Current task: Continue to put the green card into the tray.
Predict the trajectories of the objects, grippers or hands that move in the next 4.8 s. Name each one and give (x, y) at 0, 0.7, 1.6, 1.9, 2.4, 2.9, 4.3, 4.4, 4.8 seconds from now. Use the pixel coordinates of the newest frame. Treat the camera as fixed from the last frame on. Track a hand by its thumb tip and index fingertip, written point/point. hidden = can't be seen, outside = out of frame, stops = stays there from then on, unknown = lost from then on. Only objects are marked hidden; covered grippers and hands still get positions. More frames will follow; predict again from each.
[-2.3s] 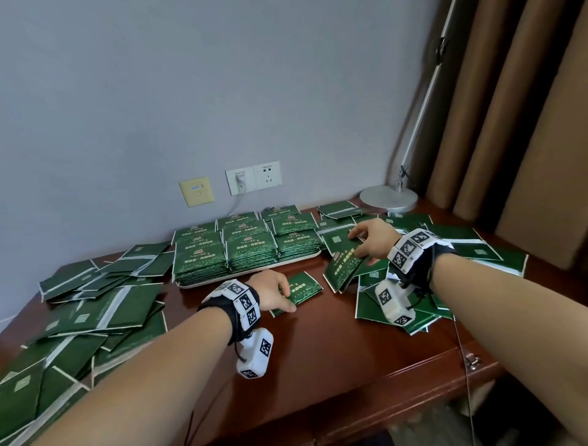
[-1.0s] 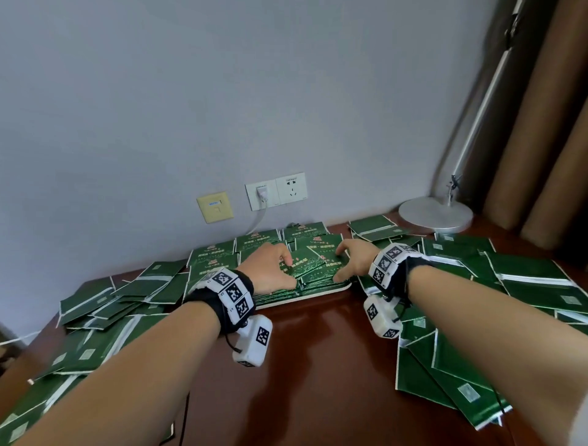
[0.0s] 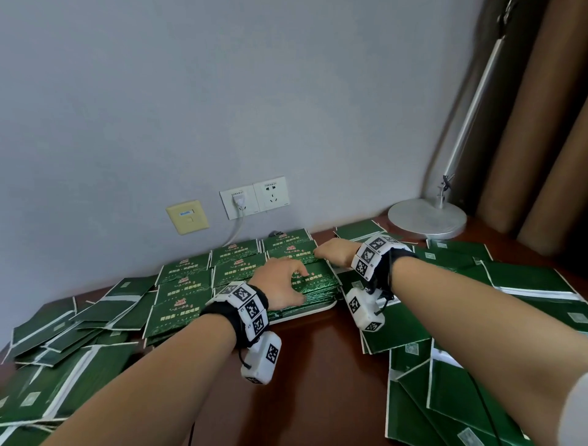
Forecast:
green card packet: hidden hidden (527, 364) (530, 365) (477, 344) (472, 351) (394, 348) (390, 349) (372, 352)
green card packet: hidden hidden (560, 304) (560, 304) (556, 300) (535, 311) (467, 339) (465, 340) (460, 345)
left hand: (306, 300)/(307, 274) (316, 291)/(311, 268) (494, 388)/(504, 343) (496, 386)/(513, 358) (454, 313)/(459, 307) (470, 361)/(462, 318) (378, 343)/(367, 304) (375, 350)/(366, 303) (353, 350)/(357, 302)
right hand: (329, 255)/(324, 257) (333, 249)/(331, 248) (573, 359)/(553, 323) outside/(569, 329) (554, 334)/(519, 328) (569, 313)/(529, 296) (476, 325)/(476, 281) (466, 331)/(463, 281) (460, 349)/(472, 321)

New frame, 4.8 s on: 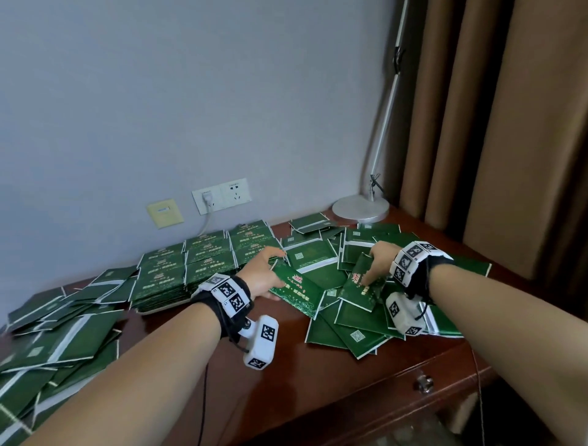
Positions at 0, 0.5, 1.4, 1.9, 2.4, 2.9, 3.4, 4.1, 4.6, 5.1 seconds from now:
green card packet: (298, 289) (239, 248) (199, 236) (209, 236) stops
green card packet: (360, 283) (303, 235) (241, 223) (245, 227) stops
left hand: (284, 287)/(288, 257) (222, 248)/(227, 237) (182, 240)/(182, 233) (191, 239)/(195, 235) (196, 230)/(206, 225) (280, 252)/(286, 245) (308, 258)/(312, 245) (318, 259)/(318, 242) (317, 259)/(322, 248) (305, 253)/(315, 238)
right hand: (360, 286)/(372, 269) (316, 226)/(317, 222) (250, 216)/(249, 209) (256, 225)/(251, 221) (259, 214)/(257, 212) (328, 241)/(327, 236) (373, 253)/(372, 238) (378, 255)/(380, 235) (379, 250)/(381, 231) (379, 263)/(376, 245)

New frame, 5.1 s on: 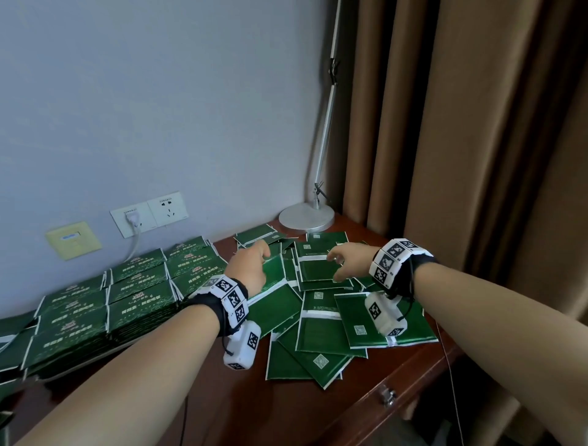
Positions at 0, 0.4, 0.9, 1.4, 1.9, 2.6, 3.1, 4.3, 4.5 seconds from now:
green card packet: (272, 290) (279, 315) (282, 312) (274, 315) (263, 321) (209, 314) (76, 297) (73, 289) (73, 289)
green card packet: (383, 319) (371, 322) (364, 325) (337, 304) (340, 319) (271, 287) (185, 256) (179, 246) (180, 246)
left hand: (258, 275)/(267, 258) (274, 302)/(270, 296) (276, 320)/(269, 296) (255, 312)/(262, 291) (251, 320)/(254, 298) (199, 309)/(194, 285) (53, 304)/(46, 290) (41, 307)/(48, 297) (45, 305)/(56, 298)
right hand: (335, 278)/(330, 258) (351, 307)/(352, 294) (342, 329)/(347, 292) (343, 302)/(336, 259) (336, 327)/(321, 286) (286, 272)/(285, 262) (200, 241)/(203, 227) (198, 241)/(191, 237) (199, 244)/(194, 237)

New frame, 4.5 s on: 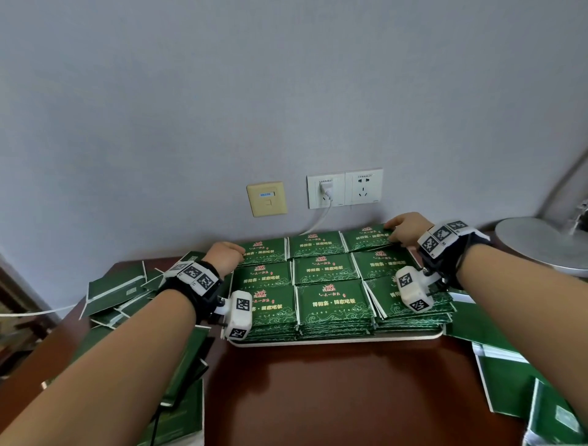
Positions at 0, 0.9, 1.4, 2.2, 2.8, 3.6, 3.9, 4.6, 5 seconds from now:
green card packet: outside outside outside outside outside outside outside outside (483, 306)
green card packet: outside outside outside outside outside outside outside outside (353, 312)
left hand: (238, 259)/(245, 254) (331, 283)/(338, 269) outside/(587, 437) outside/(558, 433) outside (537, 426)/(532, 388) outside outside/(499, 401) (357, 305)/(342, 286)
right hand: (392, 242)/(385, 230) (453, 284)/(444, 255) outside outside outside outside outside outside (517, 304)/(480, 281)

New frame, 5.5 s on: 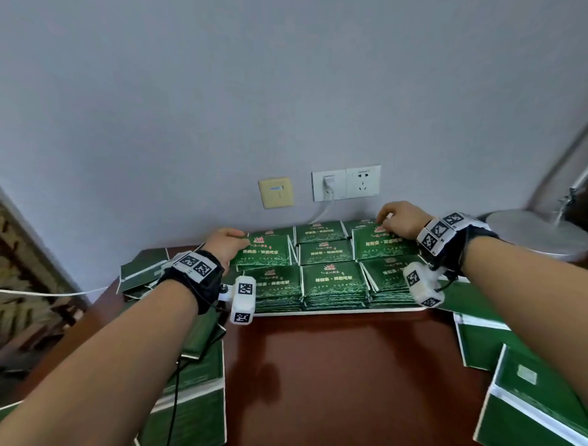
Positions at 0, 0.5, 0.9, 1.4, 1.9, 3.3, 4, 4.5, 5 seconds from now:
green card packet: (262, 250) (274, 255) (278, 254) (264, 253) stops
green card packet: (533, 405) (533, 405) (533, 405) (533, 405) (533, 405) (533, 406) (490, 387) (425, 384) (353, 318)
green card packet: hidden hidden hidden hidden outside outside outside outside (491, 343)
left hand: (249, 247)/(247, 238) (273, 254)/(281, 252) (274, 262)/(284, 258) (388, 315)/(391, 299) (492, 382)/(481, 387) outside/(539, 369) (506, 398)/(500, 348) (434, 404)/(439, 352) (347, 323)/(356, 292)
right hand: (388, 226)/(376, 224) (375, 247)/(362, 242) (377, 249)/(367, 242) (470, 333)/(452, 302) outside outside outside outside (503, 320)/(474, 303)

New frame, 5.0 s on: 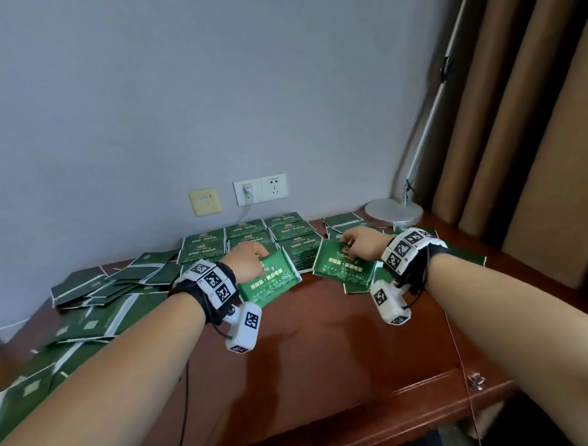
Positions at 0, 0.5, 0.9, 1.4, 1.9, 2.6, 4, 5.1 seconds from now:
green card packet: (270, 278) (242, 255) (259, 256) (259, 257) (243, 262) stops
green card packet: (345, 264) (303, 240) stops
green card packet: hidden hidden hidden hidden hidden (450, 267) (462, 273) (480, 267)
green card packet: (406, 252) (406, 252) (406, 252) (406, 252) (406, 252) (406, 252) (408, 257) (427, 265)
left hand: (262, 274)/(267, 255) (226, 242)/(239, 234) (250, 248)/(259, 241) (263, 246)/(262, 238) (348, 245)/(349, 236) (406, 255)/(407, 247) (406, 246)/(402, 234) (429, 253)/(424, 251)
right hand: (354, 252)/(341, 248) (307, 221)/(290, 226) (299, 231)/(288, 232) (295, 234)/(300, 227) (397, 245)/(398, 230) (470, 258)/(470, 243) (469, 273)/(468, 255) (500, 264)/(492, 260)

